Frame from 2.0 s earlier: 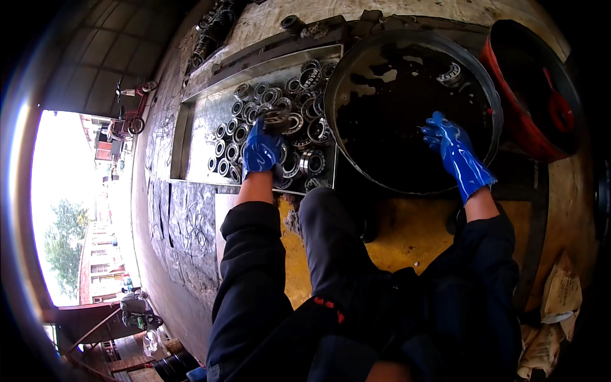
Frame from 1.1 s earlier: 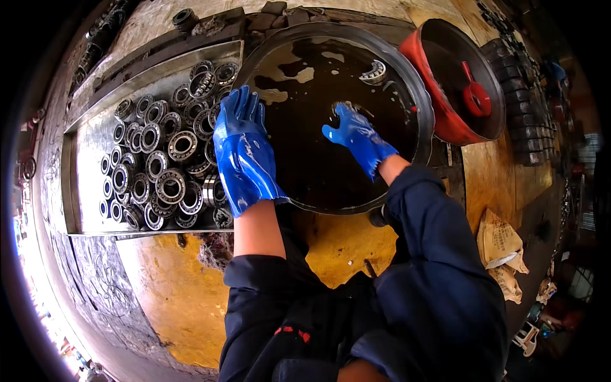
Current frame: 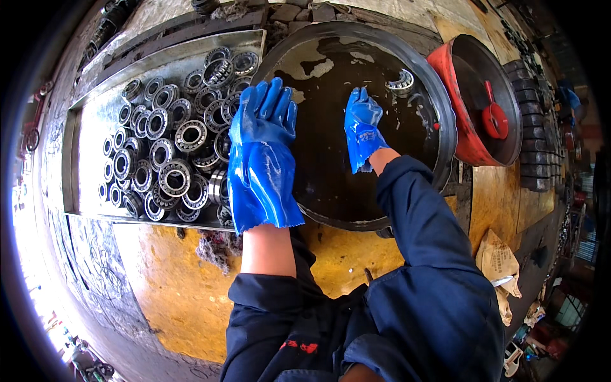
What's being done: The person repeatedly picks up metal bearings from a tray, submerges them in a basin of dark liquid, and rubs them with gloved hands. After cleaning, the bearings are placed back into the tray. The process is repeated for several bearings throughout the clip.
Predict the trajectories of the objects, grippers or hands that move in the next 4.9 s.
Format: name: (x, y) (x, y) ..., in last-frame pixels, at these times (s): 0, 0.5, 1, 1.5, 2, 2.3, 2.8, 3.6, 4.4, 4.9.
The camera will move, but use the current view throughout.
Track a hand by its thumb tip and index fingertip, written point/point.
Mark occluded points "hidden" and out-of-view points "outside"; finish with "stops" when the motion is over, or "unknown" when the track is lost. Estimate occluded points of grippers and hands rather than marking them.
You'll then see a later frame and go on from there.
double-row steel roller bearing: hidden hidden (350, 128) (358, 186) (358, 183) (359, 169) (359, 170) (373, 177) (365, 168) (358, 160)
left hand: (247, 90)/(262, 84) (250, 88)/(269, 83) (243, 84)/(262, 76) (228, 100)/(248, 74) (225, 119)/(240, 89) (236, 112)/(252, 85) (239, 95)/(257, 70) (250, 75)/(282, 64) (358, 179)/(337, 161) (347, 173)/(328, 158)
right hand: (355, 90)/(362, 90) (358, 113)/(363, 105) (343, 140)/(347, 144) (352, 189)/(363, 180) (347, 183)/(357, 174) (351, 170)/(359, 169) (350, 177)/(352, 171) (372, 179)/(373, 171) (372, 156)/(373, 155) (367, 156)/(369, 153)

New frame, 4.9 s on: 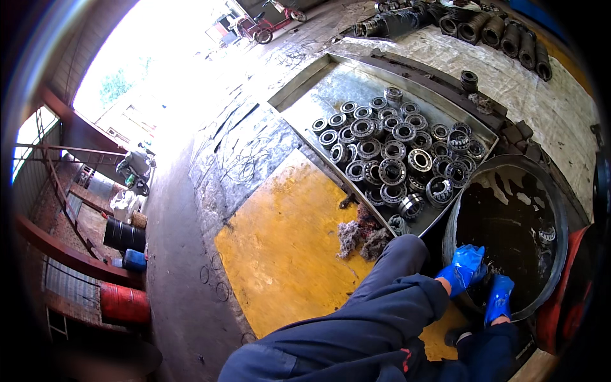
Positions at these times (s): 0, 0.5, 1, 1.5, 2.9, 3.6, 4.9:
double-row steel roller bearing: (488, 271) (487, 273) (491, 272) (491, 270) (473, 275) (481, 277) (478, 276)

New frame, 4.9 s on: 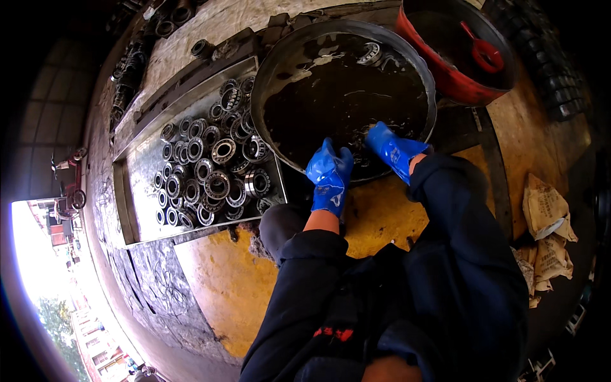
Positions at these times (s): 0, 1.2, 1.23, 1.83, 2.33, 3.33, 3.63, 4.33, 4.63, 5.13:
double-row steel roller bearing: (359, 150) (368, 145) (367, 145) (369, 142) (370, 140) (370, 142) (369, 142) (363, 143) (367, 141) (367, 141)
right hand: (368, 145)/(371, 140) (372, 141)/(377, 139) (374, 141)/(379, 139) (377, 143)/(380, 141) (377, 138)/(383, 136) stops

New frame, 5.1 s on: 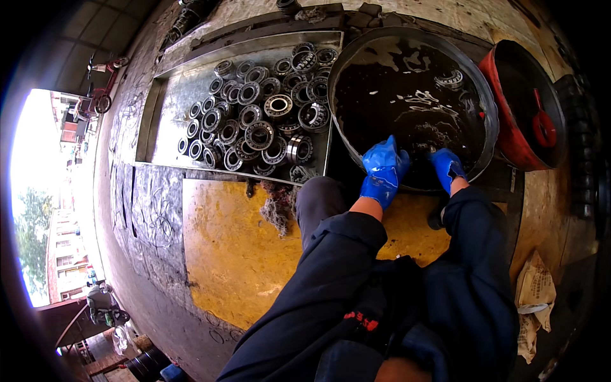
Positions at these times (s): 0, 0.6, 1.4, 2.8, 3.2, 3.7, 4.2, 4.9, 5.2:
double-row steel roller bearing: (424, 155) (422, 155) (419, 157) (408, 155) (412, 153) (409, 152) (407, 150) (414, 154) (409, 149)
right hand: (429, 156)/(432, 155) (422, 158)/(425, 155) (422, 156)/(425, 153) (414, 159)/(416, 153) (418, 159)/(418, 156) (409, 157)/(413, 154) (409, 159)/(411, 156) (419, 160)/(417, 157) (408, 158)/(411, 154)

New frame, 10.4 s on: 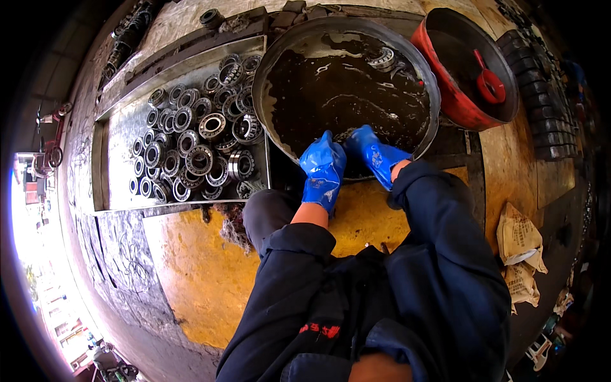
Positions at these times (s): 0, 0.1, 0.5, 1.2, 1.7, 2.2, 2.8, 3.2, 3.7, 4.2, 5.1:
double-row steel roller bearing: (346, 140) (345, 139) (346, 141) (357, 141) (351, 142) (356, 141) (352, 130) (366, 110) (365, 99) (350, 105) (359, 118)
left hand: (334, 143)/(328, 133) (335, 143)/(329, 133) (334, 143)/(328, 133) (337, 142)/(331, 131) (332, 143)/(326, 133) (336, 142)/(330, 132) (334, 144)/(328, 133) (330, 143)/(326, 134) (326, 147)/(321, 142) (334, 107)/(331, 107) (340, 103)/(335, 96)
right hand: (350, 152)/(352, 149) (349, 151)/(350, 149) (352, 153)/(354, 147) (362, 144)/(365, 142) (357, 149)/(359, 142) (362, 142)/(364, 141) (362, 134)/(368, 129) (383, 112)/(379, 119) (382, 102)/(377, 103) (372, 107)/(371, 104) (374, 117)/(369, 119)

